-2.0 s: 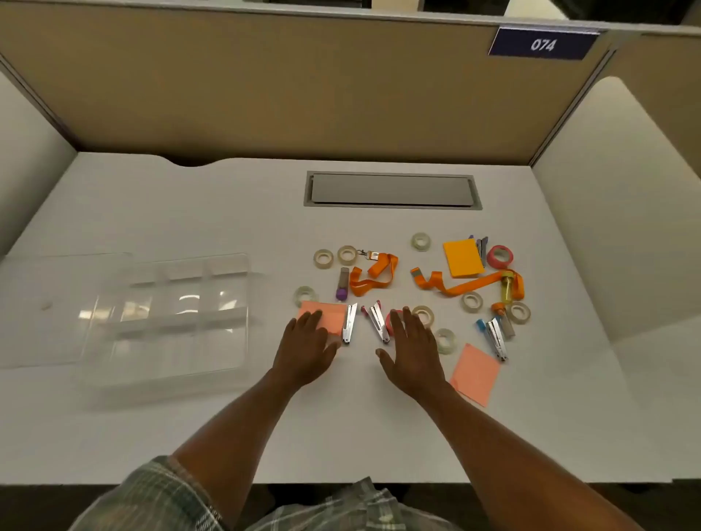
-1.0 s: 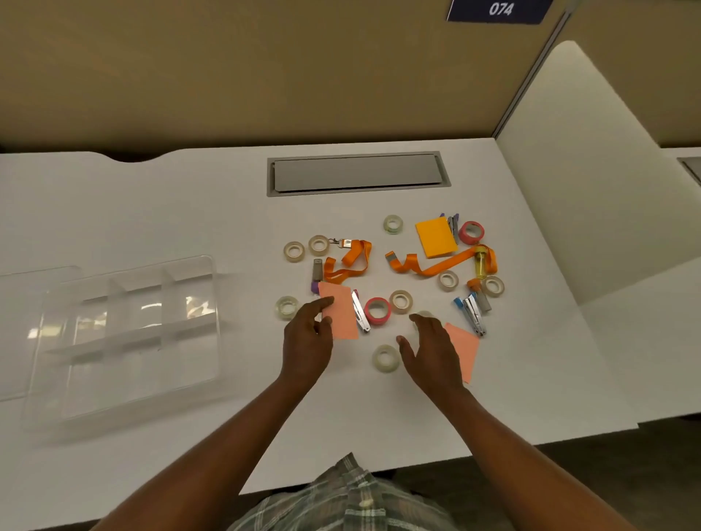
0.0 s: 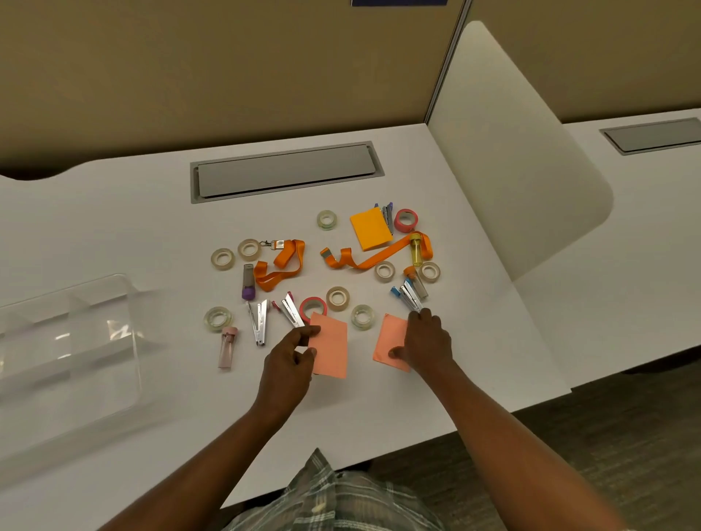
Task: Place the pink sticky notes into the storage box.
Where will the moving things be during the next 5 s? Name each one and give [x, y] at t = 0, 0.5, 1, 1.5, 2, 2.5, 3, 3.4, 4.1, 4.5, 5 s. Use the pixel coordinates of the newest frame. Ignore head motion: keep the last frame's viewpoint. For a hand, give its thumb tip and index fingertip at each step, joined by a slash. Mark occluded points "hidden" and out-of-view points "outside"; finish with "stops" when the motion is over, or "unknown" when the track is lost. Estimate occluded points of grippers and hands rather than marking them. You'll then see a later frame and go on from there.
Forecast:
pink sticky note pad: [329, 346] [344, 345] [353, 341] [356, 302] [349, 291] [338, 298] [333, 286] [311, 309] [235, 393] [217, 370] [102, 368]
pink sticky note pad: [393, 342] [391, 351] [389, 331] [386, 284] [368, 276] hidden hidden hidden hidden hidden hidden
orange sticky note pad: [370, 228] [370, 228] [370, 228] [370, 228] [370, 228] [371, 228] [362, 234] [335, 301] [237, 388] hidden hidden
left hand: [311, 348]/[317, 327] [328, 347]/[331, 327] [334, 345]/[326, 317] [348, 318]/[343, 306] [342, 306]/[331, 293] [331, 313]/[316, 302] [325, 303]/[313, 292] [295, 320]/[286, 310] [213, 405]/[213, 398] [184, 389]/[188, 381] [71, 390]/[69, 381]
right hand: [388, 350]/[413, 319] [386, 353]/[411, 321] [381, 327]/[391, 321] [389, 295]/[381, 291] [377, 282]/[364, 285] [374, 235]/[397, 223] [378, 244]/[374, 241] [343, 310]/[327, 305] [262, 394]/[248, 388] [240, 375]/[237, 365] [133, 364]/[134, 353]

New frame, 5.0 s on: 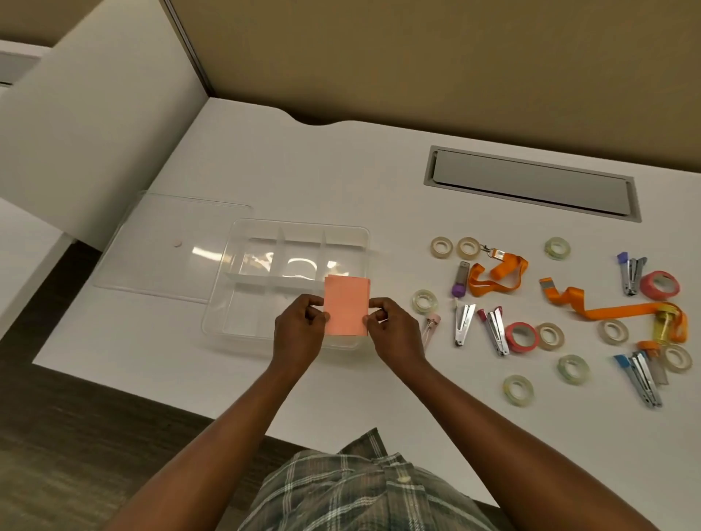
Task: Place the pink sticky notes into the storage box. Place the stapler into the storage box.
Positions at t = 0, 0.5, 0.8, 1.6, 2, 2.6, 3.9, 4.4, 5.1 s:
pink sticky note pad: [346, 305] [339, 314] [341, 318] [347, 327] stops
white-tipped metal stapler: [463, 323] [463, 323] [463, 323] [463, 323] [463, 323] [455, 327] [311, 311] [298, 316] [293, 317]
pink-tipped metal stapler: [495, 330] [495, 330] [495, 330] [495, 330] [495, 330] [484, 334] [340, 303] [304, 310] [309, 318]
left hand: [323, 312]/[322, 304] [319, 318]/[324, 318] [320, 335]/[317, 341] [382, 338]/[378, 321] [473, 349]/[470, 316] [476, 359]/[462, 326] [310, 281]/[321, 294] [283, 271]/[311, 293] [382, 273]/[383, 288]
right hand: [369, 314]/[369, 304] [352, 319]/[356, 304] [351, 327]/[356, 314] [406, 329]/[410, 313] [493, 354]/[504, 324] [485, 360]/[496, 330] [330, 296]/[323, 291] [298, 284]/[287, 298] [384, 285]/[377, 297]

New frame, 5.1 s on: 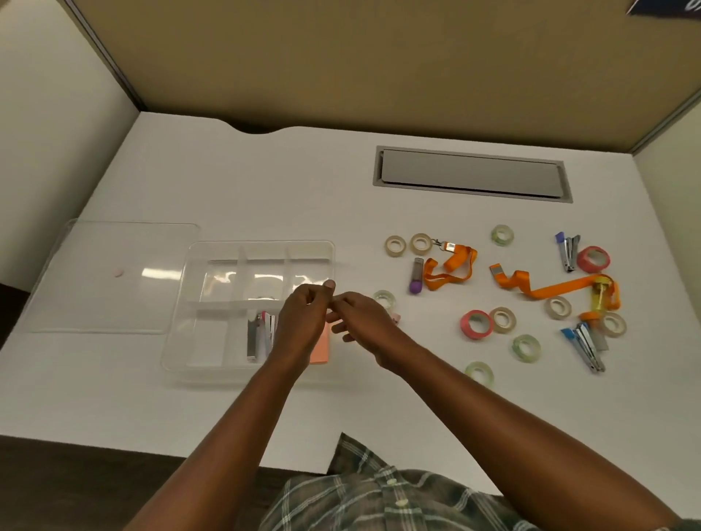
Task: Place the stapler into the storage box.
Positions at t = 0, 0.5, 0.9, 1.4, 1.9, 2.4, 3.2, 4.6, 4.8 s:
blue-tipped metal stapler: [585, 346] [585, 346] [582, 338] [542, 322] [485, 323] [464, 337] [402, 333] hidden [250, 324]
purple-tipped metal stapler: [567, 251] [567, 251] [567, 251] [567, 251] [567, 251] [540, 261] [482, 284] [267, 317] [271, 316]
left hand: [333, 282]/[337, 296] [491, 313]/[477, 319] [558, 344]/[542, 346] [565, 323]/[553, 333] [510, 319]/[516, 327] [491, 334]/[495, 340] [409, 308]/[425, 328] [275, 309]/[257, 313] [295, 314]/[266, 311]
right hand: [336, 294]/[332, 306] [495, 322]/[490, 323] [584, 356]/[601, 338] [561, 339]/[555, 335] [559, 269]/[566, 254] [562, 265]/[553, 254] [479, 270]/[468, 269] [310, 302]/[314, 298] [371, 321]/[378, 302]

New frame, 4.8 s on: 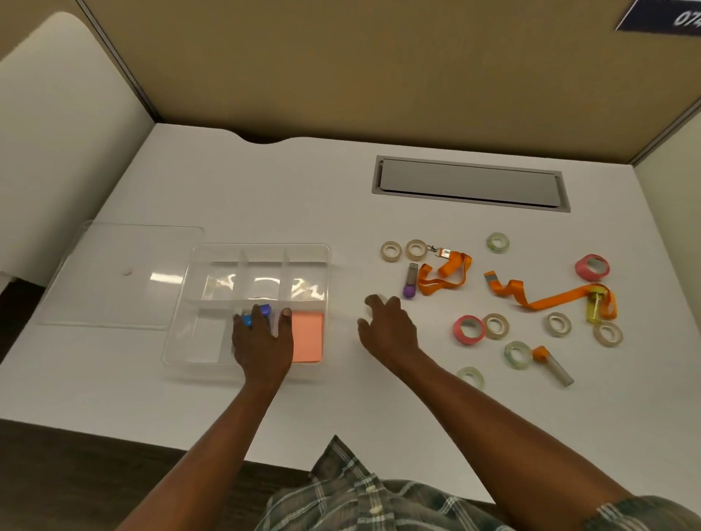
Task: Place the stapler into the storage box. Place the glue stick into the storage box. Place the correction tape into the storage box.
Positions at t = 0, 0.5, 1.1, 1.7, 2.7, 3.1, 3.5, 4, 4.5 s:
pink-capped tube: [387, 333] [399, 330] [401, 338] [371, 352] [301, 268] [307, 273] [294, 285] stops
purple-capped tube: [411, 280] [411, 280] [411, 281] [411, 300] [315, 268] [316, 276] [318, 282] stops
orange-capped tube: [552, 366] [552, 366] [552, 366] [552, 366] [552, 366] [552, 366] [552, 366] [541, 358] [530, 350]
left hand: [288, 313]/[262, 310] [399, 338]/[386, 318] [414, 331]/[410, 335] [380, 346]/[379, 349] [305, 274]/[296, 264] [308, 278]/[303, 268] [363, 287]/[357, 268] [460, 332]/[454, 316] [535, 354]/[521, 336]
right hand: [362, 322]/[370, 304] [392, 340]/[396, 320] [424, 303]/[418, 289] [404, 305]/[410, 293] [309, 268]/[311, 263] [317, 272]/[317, 270] [369, 282]/[372, 269] [527, 348]/[535, 323] [543, 352]/[546, 329]

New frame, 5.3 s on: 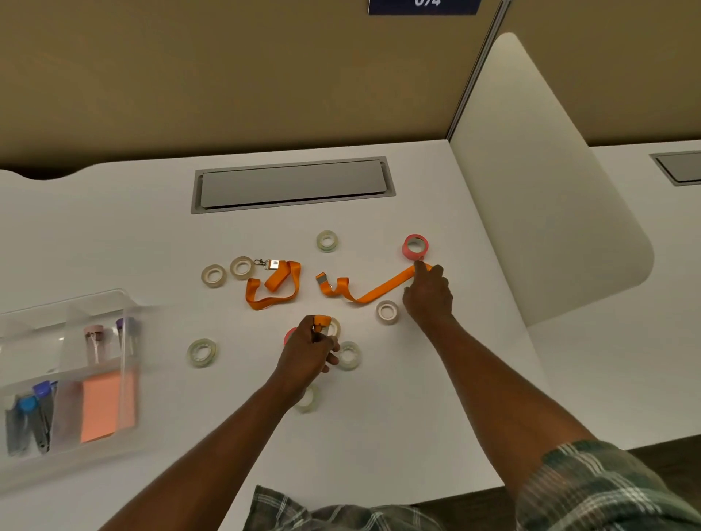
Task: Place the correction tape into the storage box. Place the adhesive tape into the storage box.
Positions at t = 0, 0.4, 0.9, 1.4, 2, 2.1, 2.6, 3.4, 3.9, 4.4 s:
orange-capped tube: [322, 328] [294, 339] [197, 347] hidden hidden hidden [111, 334] stops
yellow tube: [404, 271] [397, 265] [248, 313] [92, 331] [97, 319] [97, 322] [99, 341] stops
red tape roll: [291, 338] [291, 338] [291, 338] [291, 338] [291, 338] [291, 338] [292, 344] [299, 334] [286, 346] [253, 349]
red tape roll: [415, 246] [415, 246] [415, 246] [415, 246] [415, 246] [415, 246] [415, 246] [415, 246] [411, 249] [328, 253]
left hand: [331, 338]/[330, 325] [303, 342]/[304, 339] [187, 333]/[201, 342] [35, 310]/[75, 319] [77, 299]/[97, 310] [103, 301]/[109, 306] [246, 336]/[243, 331] [318, 340]/[302, 318] [303, 348]/[288, 332] [261, 348]/[252, 344]
right hand: [415, 288]/[421, 266] [389, 281]/[398, 253] [230, 307]/[222, 307] [77, 317]/[77, 313] [101, 322]/[108, 313] [136, 320]/[136, 311] [287, 355]/[290, 325] [339, 300]/[349, 298] [403, 267]/[410, 254] [317, 252]/[330, 269]

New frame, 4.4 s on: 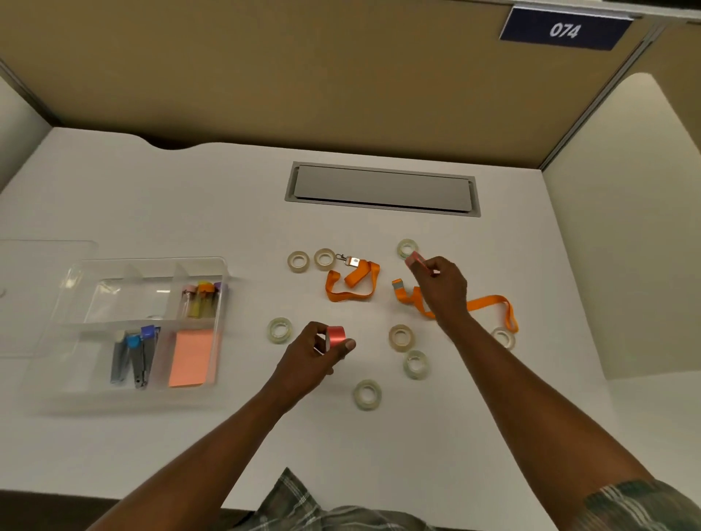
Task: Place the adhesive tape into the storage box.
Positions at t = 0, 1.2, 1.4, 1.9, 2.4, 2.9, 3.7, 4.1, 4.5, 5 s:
red tape roll: [335, 337] [135, 301] [137, 303] [143, 311] stops
red tape roll: [416, 262] [151, 282] [145, 286] [146, 297] stops
clear tape roll: [280, 330] hidden hidden hidden hidden [304, 356] [208, 314] [157, 307] [178, 316] [178, 316]
clear tape roll: [367, 394] [367, 394] [367, 394] [367, 394] [367, 394] [357, 388] [219, 313] [166, 291] [191, 297] [191, 297]
clear plastic storage box: [131, 331] [131, 331] [131, 331] [131, 331] [131, 331] [131, 331] [131, 331] [131, 331] [131, 331] [162, 330]
left hand: [351, 339]/[337, 332] [149, 307]/[130, 289] [149, 304]/[133, 288] [198, 305]/[190, 290] [292, 356]/[286, 332] [288, 380]/[291, 355] [136, 315]/[145, 309] [94, 307]/[78, 296] [84, 310]/[60, 293] [112, 313]/[77, 297]
right hand: [410, 259]/[418, 277] [165, 292]/[162, 286] [157, 291]/[150, 281] [206, 295]/[208, 286] [347, 362]/[355, 343] [345, 395]/[350, 375] [157, 312]/[165, 303] [90, 294]/[106, 285] [108, 286]/[119, 263] [231, 307]/[246, 267]

